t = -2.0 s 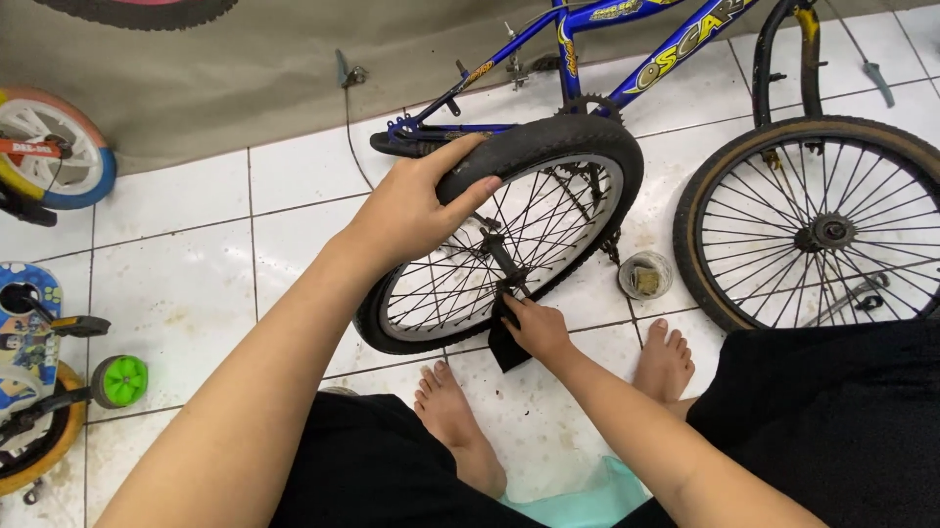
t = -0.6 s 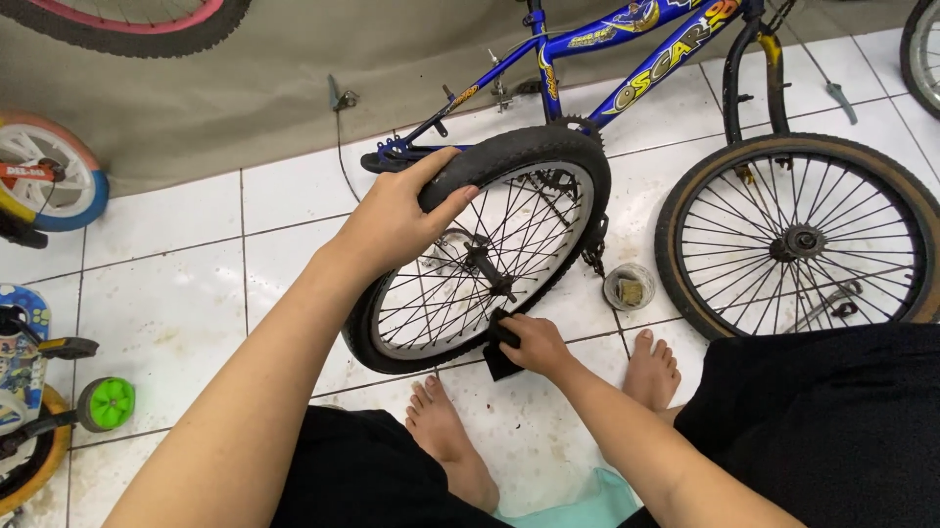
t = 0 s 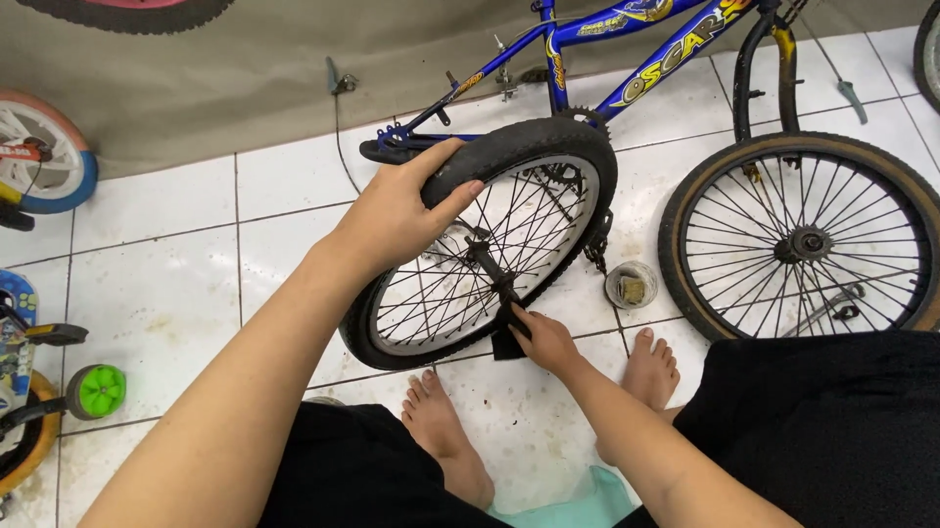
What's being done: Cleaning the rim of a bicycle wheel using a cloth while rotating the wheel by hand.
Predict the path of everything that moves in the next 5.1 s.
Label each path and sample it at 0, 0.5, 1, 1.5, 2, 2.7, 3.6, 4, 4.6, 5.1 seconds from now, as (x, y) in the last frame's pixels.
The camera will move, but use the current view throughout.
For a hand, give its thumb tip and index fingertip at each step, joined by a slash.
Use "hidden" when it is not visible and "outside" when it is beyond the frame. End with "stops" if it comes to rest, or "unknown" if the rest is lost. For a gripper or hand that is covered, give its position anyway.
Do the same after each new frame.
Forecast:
bicycle wheel with black tire and silver rim: (482, 251) (480, 253) (477, 251) (477, 252) (464, 263) (455, 260) stops
black cloth: (507, 339) (503, 339) (506, 334) (509, 331) (522, 325) (488, 315) (494, 324) (493, 323) (502, 321) (502, 319)
right hand: (518, 331)/(509, 307) (516, 329)/(512, 305) (509, 320)/(512, 303) (507, 317)/(517, 303) (523, 322)/(521, 304) (488, 326)/(488, 307) (508, 334)/(491, 316) (507, 334)/(492, 313) (513, 325)/(498, 303) (513, 323)/(497, 301)

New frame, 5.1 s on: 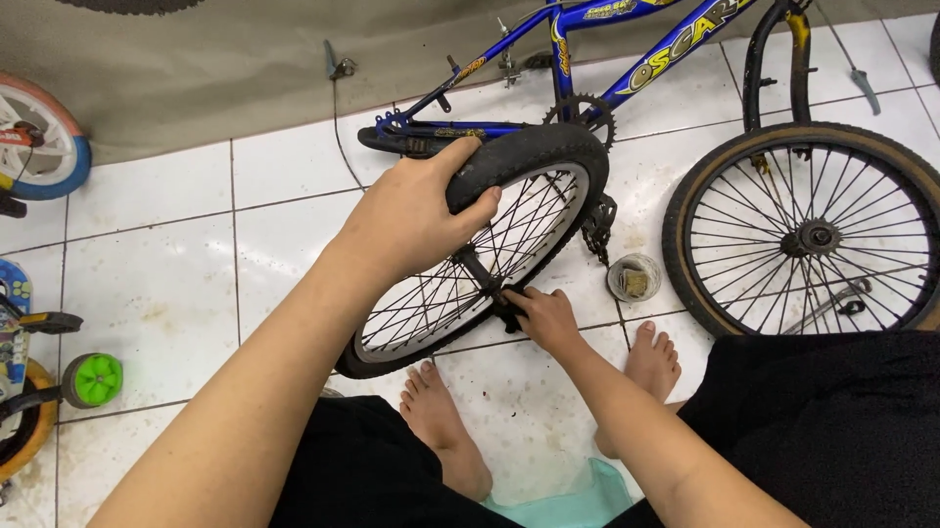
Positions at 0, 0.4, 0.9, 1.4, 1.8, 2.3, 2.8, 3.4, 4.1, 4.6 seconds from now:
black cloth: (508, 312) (505, 319) (508, 308) (518, 299) (517, 301) (547, 304) (538, 282) (527, 274) (534, 303) (521, 338)
right hand: (519, 316)/(504, 293) (516, 324)/(500, 303) (515, 320)/(503, 296) (521, 313)/(513, 285) (521, 297)/(519, 275) (553, 306)/(561, 279) (536, 283)/(536, 260) (528, 288)/(533, 264) (544, 293)/(545, 283) (520, 348)/(516, 312)

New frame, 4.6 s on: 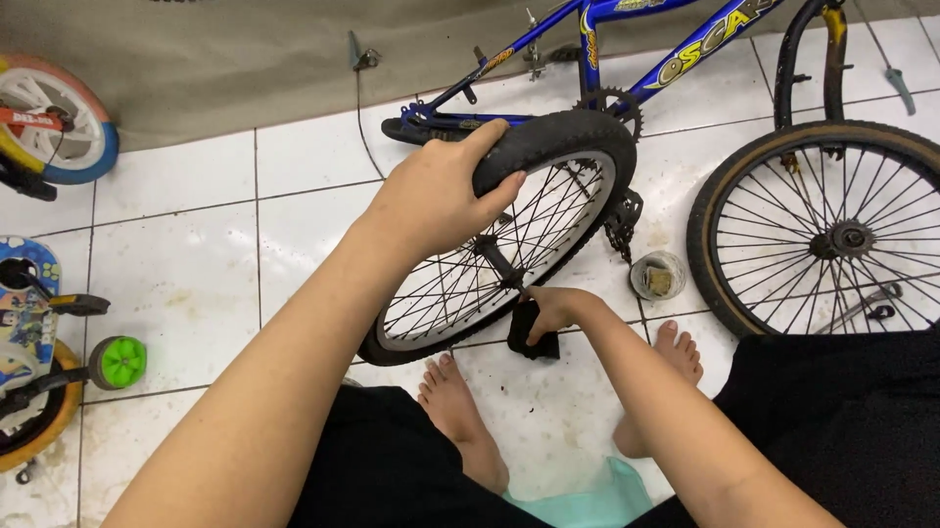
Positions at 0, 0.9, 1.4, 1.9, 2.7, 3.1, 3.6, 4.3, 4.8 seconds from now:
black cloth: (529, 331) (522, 297) (517, 304) (513, 304) (509, 309) (508, 300) (510, 301) (509, 309) (510, 309)
right hand: (528, 341)/(525, 305) (516, 328)/(509, 314) (520, 331)/(524, 328) (513, 337)/(516, 331) (507, 336)/(514, 338) (496, 343)/(504, 340) (489, 339)/(500, 336) (506, 343)/(509, 338) (500, 345)/(506, 342)

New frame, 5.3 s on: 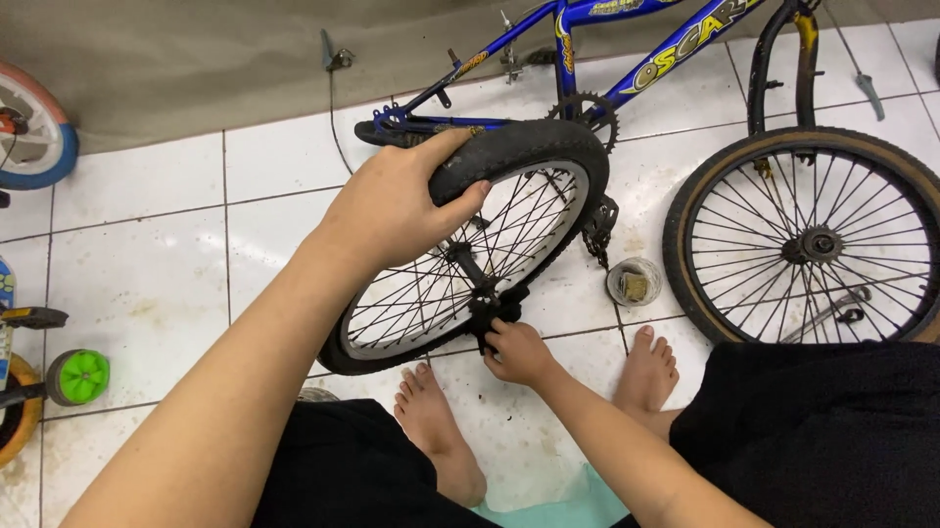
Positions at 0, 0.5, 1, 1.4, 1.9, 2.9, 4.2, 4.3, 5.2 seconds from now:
bicycle wheel with black tire and silver rim: (464, 252) (469, 251) (467, 247) (467, 250) (466, 254) (463, 252) (465, 260) (469, 255) (490, 290)
black cloth: (495, 312) (496, 308) (497, 303) (497, 308) (496, 306) (490, 317) (488, 331) (511, 357) (581, 279)
left hand: (485, 188)/(469, 139) (489, 188)/(472, 139) (481, 192)/(472, 135) (494, 192)/(477, 142) (495, 192)/(478, 144) (495, 191)/(478, 142) (468, 205)/(469, 136) (469, 196)/(468, 129) (485, 156)/(478, 132)
right hand: (486, 351)/(490, 347) (488, 344)/(491, 341) (485, 338)/(492, 336) (485, 337)/(495, 339) (479, 343)/(489, 342) (481, 365)/(488, 365) (479, 361)/(497, 369) (500, 359)/(520, 372) (590, 263)/(568, 250)

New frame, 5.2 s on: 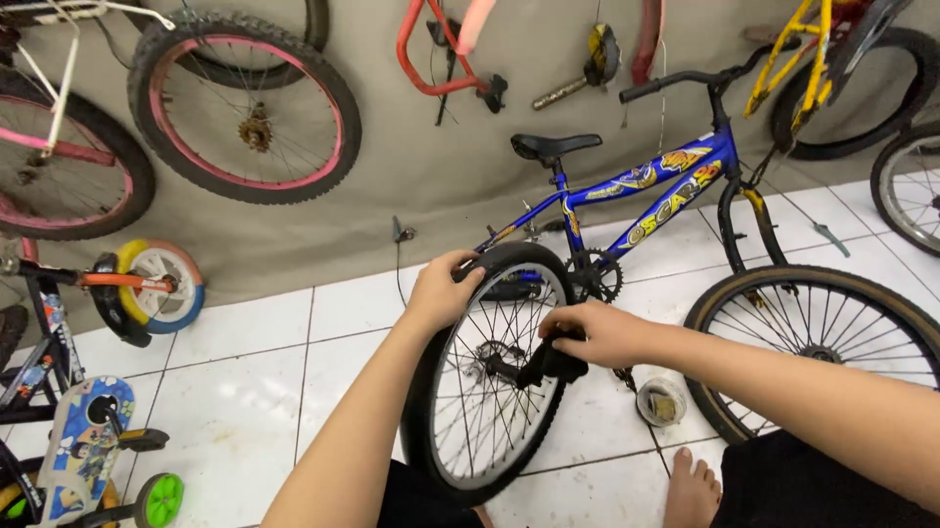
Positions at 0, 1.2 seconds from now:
bicycle wheel with black tire and silver rim: (488, 373) (548, 354)
black cloth: (554, 359) (576, 338)
left hand: (481, 272)/(477, 257) (528, 314)/(490, 295)
right hand: (557, 346)/(544, 338) (566, 317)/(558, 302)

